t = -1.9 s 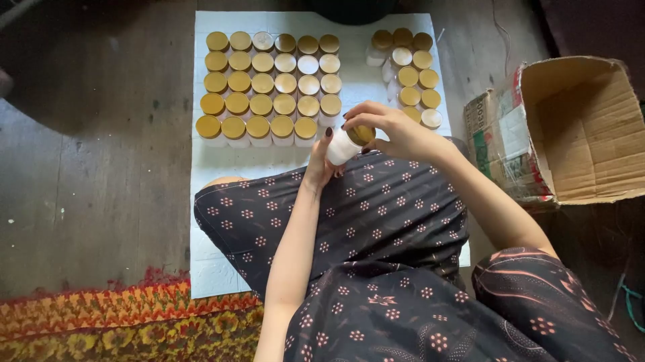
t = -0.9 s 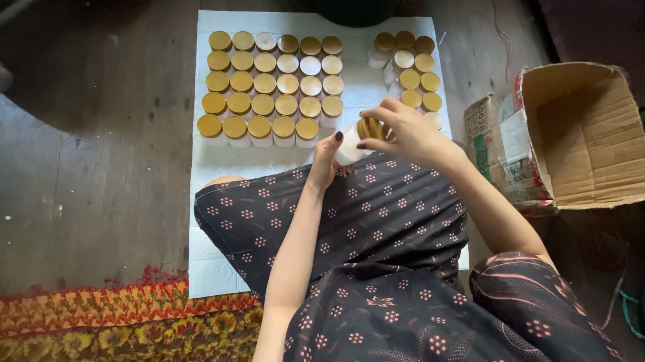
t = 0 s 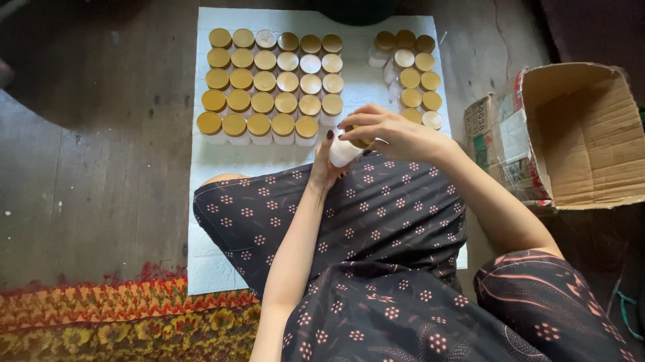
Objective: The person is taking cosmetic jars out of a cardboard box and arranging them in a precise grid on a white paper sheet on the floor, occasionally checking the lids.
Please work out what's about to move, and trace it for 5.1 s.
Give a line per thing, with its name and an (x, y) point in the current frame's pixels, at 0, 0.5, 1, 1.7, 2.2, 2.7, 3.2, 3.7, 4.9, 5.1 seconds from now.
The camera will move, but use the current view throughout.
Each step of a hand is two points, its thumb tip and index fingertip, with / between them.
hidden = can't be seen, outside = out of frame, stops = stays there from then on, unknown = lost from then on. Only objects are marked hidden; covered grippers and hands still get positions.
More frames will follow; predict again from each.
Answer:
white jar with gold lid: (349, 149) (352, 129) (350, 136) (345, 151) (336, 143) (354, 140) (344, 147) (359, 149) (349, 137) (354, 126)
left hand: (328, 130)/(346, 137) (363, 143)/(343, 114) (355, 137)/(346, 125) (341, 122)/(348, 136) (335, 137)/(333, 134) (324, 124)/(345, 126) (333, 122)/(347, 141) (371, 155)/(356, 135) (346, 128)/(339, 120) (289, 125)/(293, 121)
right hand: (371, 144)/(344, 138) (360, 83)/(343, 104) (359, 93)/(350, 126) (351, 153)/(343, 138) (349, 123)/(351, 142) (372, 125)/(374, 129) (358, 138)/(357, 133) (364, 128)/(366, 147) (358, 132)/(357, 128) (349, 134)/(366, 113)

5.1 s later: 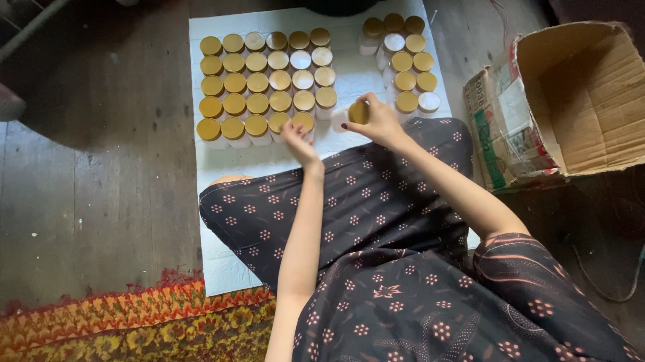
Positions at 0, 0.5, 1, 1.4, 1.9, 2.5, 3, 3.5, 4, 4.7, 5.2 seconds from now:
white jar with gold lid: (351, 116) (329, 121) (325, 126) stops
white jar with gold lid: (371, 34) (371, 34) (371, 34) (371, 34) (370, 45) (362, 95) (349, 131) (349, 139) (355, 133) (341, 158) (346, 146)
left hand: (285, 122)/(290, 118) (281, 141)/(292, 141) (280, 141)/(289, 142) (286, 136)/(293, 136) (289, 132)/(296, 135) (339, 124)/(325, 117) (339, 137)/(342, 134) (331, 133)/(342, 145) (361, 150)/(344, 126) (334, 129)/(347, 147) (346, 140)/(341, 135)
right hand: (345, 124)/(360, 101) (321, 129)/(342, 115) (363, 85)/(365, 70) (378, 45)/(381, 10) (374, 47)/(375, 29) (359, 116)/(371, 88) (363, 136)/(353, 105) (370, 147)/(353, 117) (363, 110)/(371, 122) (343, 170)/(337, 152) (350, 129)/(357, 146)

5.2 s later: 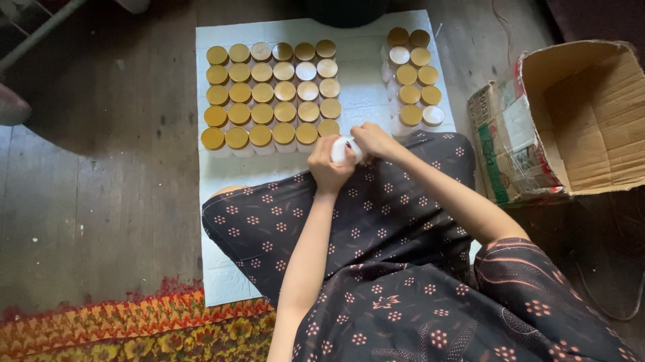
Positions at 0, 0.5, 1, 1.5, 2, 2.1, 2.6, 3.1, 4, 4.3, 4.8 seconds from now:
white jar with gold lid: (348, 150) (342, 152) (346, 151) (357, 150) (341, 150) (340, 146) (336, 134) (359, 61) (347, 57) stops
left hand: (348, 144)/(343, 139) (319, 124)/(347, 138) (340, 131)/(348, 147) (352, 142)/(351, 133) (331, 129)/(340, 143) (331, 127)/(338, 141) (334, 121)/(324, 117) (301, 136)/(301, 137) (300, 137)/(302, 134) (301, 138)/(303, 133) (314, 127)/(313, 122)
right hand: (352, 133)/(358, 150) (353, 147)/(351, 137) (354, 134)/(351, 132) (360, 125)/(368, 143) (345, 146)/(347, 137) (353, 138)/(345, 125) (349, 131)/(345, 123) (360, 71)/(360, 40) (388, 40)/(399, 20) (389, 45)/(391, 27) (383, 44)/(388, 13)

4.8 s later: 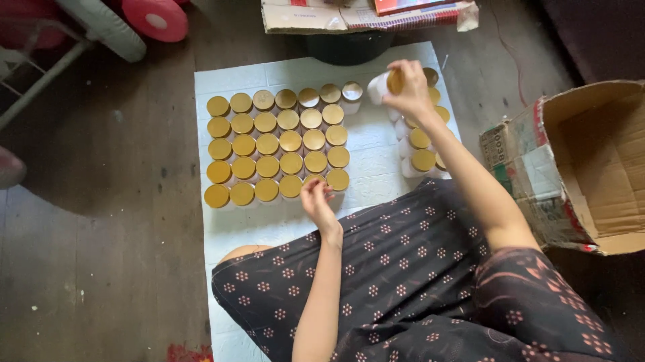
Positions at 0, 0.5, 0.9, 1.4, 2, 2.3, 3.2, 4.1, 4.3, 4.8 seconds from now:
white jar with gold lid: (388, 85) (359, 200) (358, 213) (358, 212) (361, 222) (350, 229) (359, 224) (354, 221) (362, 221) (352, 224)
left hand: (319, 186)/(318, 178) (349, 203)/(347, 186) (342, 202)/(349, 201) (351, 205)/(348, 198) (333, 201)/(355, 188) (337, 187)/(352, 203) (354, 214)/(352, 201) (353, 212)/(349, 210) (362, 217)/(355, 206) (344, 188)/(358, 201)
right hand: (386, 97)/(390, 67) (368, 207)/(356, 168) (372, 220)/(360, 190) (371, 215)/(363, 186) (365, 205)/(369, 200) (355, 228)/(353, 215) (372, 192)/(370, 200) (368, 196)/(368, 196) (375, 194)/(377, 210) (363, 232)/(353, 209)

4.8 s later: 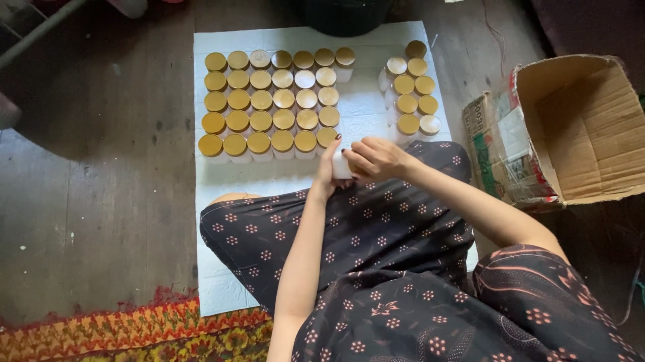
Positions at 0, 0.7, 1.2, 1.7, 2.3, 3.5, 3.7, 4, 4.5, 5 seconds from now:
white jar with gold lid: (344, 164) (346, 155) (372, 92) (348, 78) stops
white jar with gold lid: (393, 71) (393, 71) (393, 71) (393, 71) (393, 69) (345, 141) (348, 147) (345, 141) (347, 148) (357, 143)
left hand: (337, 135)/(350, 154) (343, 149)/(337, 146) (291, 147)/(297, 143) (292, 151)/(298, 151) (294, 151)/(299, 150) (327, 138)/(340, 144) (322, 135)/(343, 146) (333, 139)/(340, 144) (332, 138)/(343, 145) (361, 156)/(344, 135)
right hand: (353, 171)/(345, 150) (363, 137)/(356, 152) (367, 95)/(381, 79) (349, 79)/(359, 74) (390, 85)/(396, 58) (365, 143)/(352, 114) (373, 149)/(349, 119) (361, 134)/(353, 113) (365, 153)/(352, 126) (367, 116)/(362, 119)

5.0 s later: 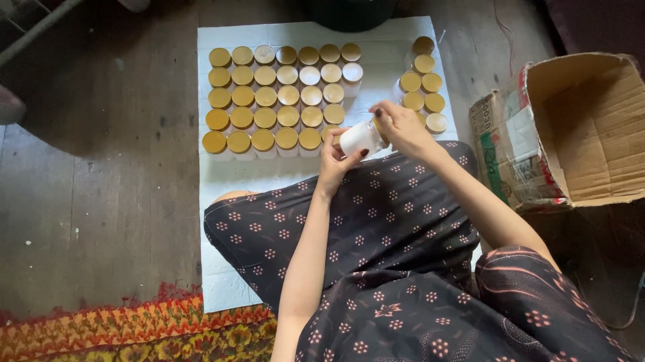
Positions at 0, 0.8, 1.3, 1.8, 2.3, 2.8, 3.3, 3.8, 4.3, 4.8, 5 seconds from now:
white jar with gold lid: (363, 138) (349, 158) (340, 156) (346, 166) (351, 155) (381, 117) (353, 95) stops
white jar with gold lid: (407, 86) (407, 86) (407, 86) (407, 86) (407, 86) (407, 86) (407, 86) (407, 86) (404, 85) (391, 85) (390, 85)
left hand: (367, 151)/(350, 130) (339, 132)/(346, 149) (332, 148)/(339, 144) (334, 133)/(358, 155) (333, 137)/(348, 150) (302, 140)/(307, 138) (299, 148)/(303, 150) (300, 150)/(305, 147) (301, 150)/(306, 147) (303, 146)/(307, 147) (305, 147)/(310, 147)
right hand: (374, 111)/(368, 114) (349, 155)/(352, 144) (351, 133)/(359, 144) (357, 163)/(357, 155) (361, 135)/(367, 142) (382, 134)/(378, 101) (361, 105)/(349, 82) (355, 97)/(363, 69) (397, 100)/(399, 71) (387, 101)/(388, 73) (384, 99)/(386, 70)

